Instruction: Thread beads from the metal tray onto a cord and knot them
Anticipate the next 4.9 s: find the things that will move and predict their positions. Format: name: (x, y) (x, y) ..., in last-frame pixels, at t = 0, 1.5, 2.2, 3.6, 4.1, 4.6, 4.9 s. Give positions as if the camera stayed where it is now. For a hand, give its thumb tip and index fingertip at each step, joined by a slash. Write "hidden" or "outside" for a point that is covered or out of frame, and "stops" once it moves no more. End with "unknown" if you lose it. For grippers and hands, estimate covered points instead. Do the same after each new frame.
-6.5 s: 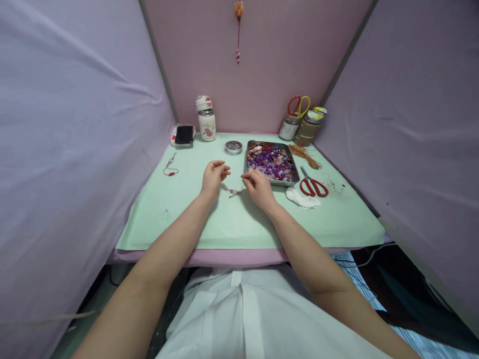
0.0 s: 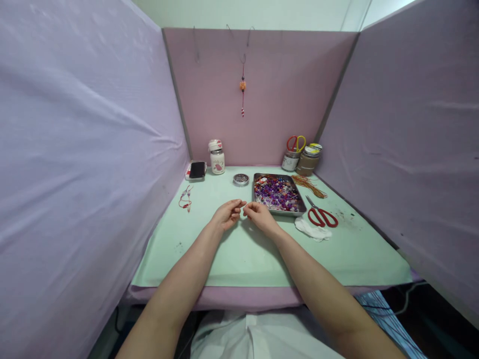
large red-handled scissors: (320, 214) (320, 214) (317, 213) (267, 207) (317, 206) (322, 212) (322, 212)
left hand: (242, 201)/(240, 202) (252, 207)/(249, 210) (245, 204)/(243, 206) (237, 203)/(235, 203) (252, 208)/(248, 210) (250, 205)/(244, 210) (249, 206)/(247, 209)
right hand: (244, 208)/(246, 213) (247, 203)/(246, 206) (316, 214)/(326, 220) (255, 199)/(262, 204) (317, 211)/(325, 211) (250, 201)/(249, 197) (250, 201)/(250, 205)

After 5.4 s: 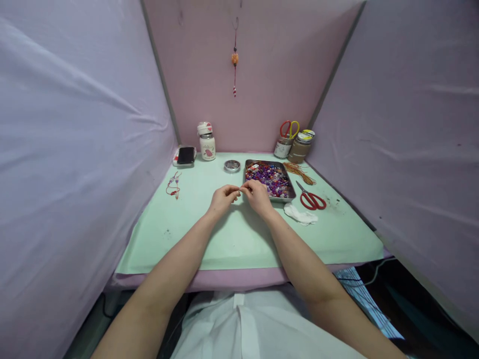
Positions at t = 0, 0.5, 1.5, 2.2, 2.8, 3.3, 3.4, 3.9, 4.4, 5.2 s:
right hand: (241, 186)/(241, 191) (267, 172)/(264, 174) (256, 188)/(254, 191) (244, 187)/(243, 186) (244, 187)/(244, 185) (244, 188)/(245, 186) (245, 189)/(245, 186) (244, 189)/(244, 188) stops

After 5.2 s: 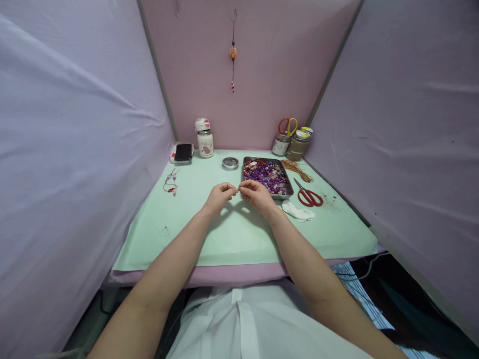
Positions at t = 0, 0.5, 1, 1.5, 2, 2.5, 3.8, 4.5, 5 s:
thin beading cord: (237, 189) (238, 190) (238, 190) (237, 190) (237, 191) (238, 189) (241, 185) (233, 201) (231, 200)
left hand: (236, 191)/(236, 193) (237, 191)/(237, 193) (238, 190)/(236, 192) (237, 191)/(235, 193) (237, 191)/(236, 193) (240, 189)/(237, 192) (236, 176)/(242, 185) (200, 162)/(199, 163) (185, 150)/(185, 157)
right hand: (240, 189)/(241, 187) (240, 189)/(241, 187) (242, 187)/(242, 185) (240, 189)/(240, 186) (240, 189)/(240, 187) (239, 189)/(239, 188) (245, 181)/(246, 184) (237, 197)/(235, 201) (235, 197)/(233, 202)

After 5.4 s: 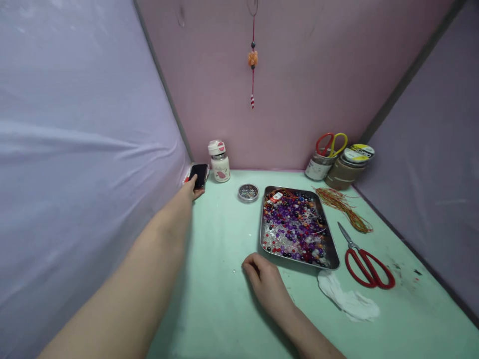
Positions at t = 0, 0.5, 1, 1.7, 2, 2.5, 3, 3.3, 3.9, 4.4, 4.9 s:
thin beading cord: (242, 267) (242, 269) (244, 266) (246, 264) (251, 262) (253, 262) (251, 260) (250, 262) (250, 259) stops
right hand: (248, 265)/(246, 271) (248, 266)/(245, 272) (247, 267)/(245, 269) (247, 265)/(247, 266) (252, 262)/(253, 262) (254, 261)/(255, 260) (253, 260)/(253, 261) (263, 256)/(262, 251) (282, 229)/(279, 227) (279, 229)/(277, 228) (274, 249)/(274, 245)

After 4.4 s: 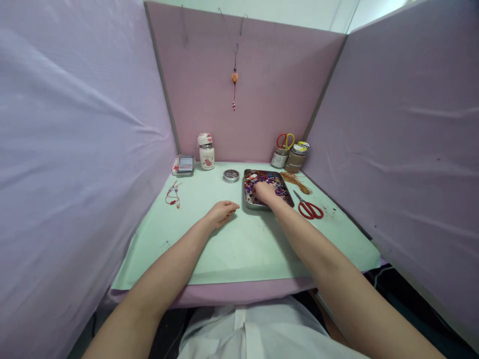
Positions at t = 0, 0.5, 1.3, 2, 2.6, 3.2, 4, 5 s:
right hand: (256, 193)/(254, 194) (255, 194)/(255, 193) (250, 197)/(248, 197) (248, 199)/(247, 198) (248, 200)/(247, 199) (247, 201)/(246, 199) (246, 202)/(244, 204) (262, 189)/(261, 188)

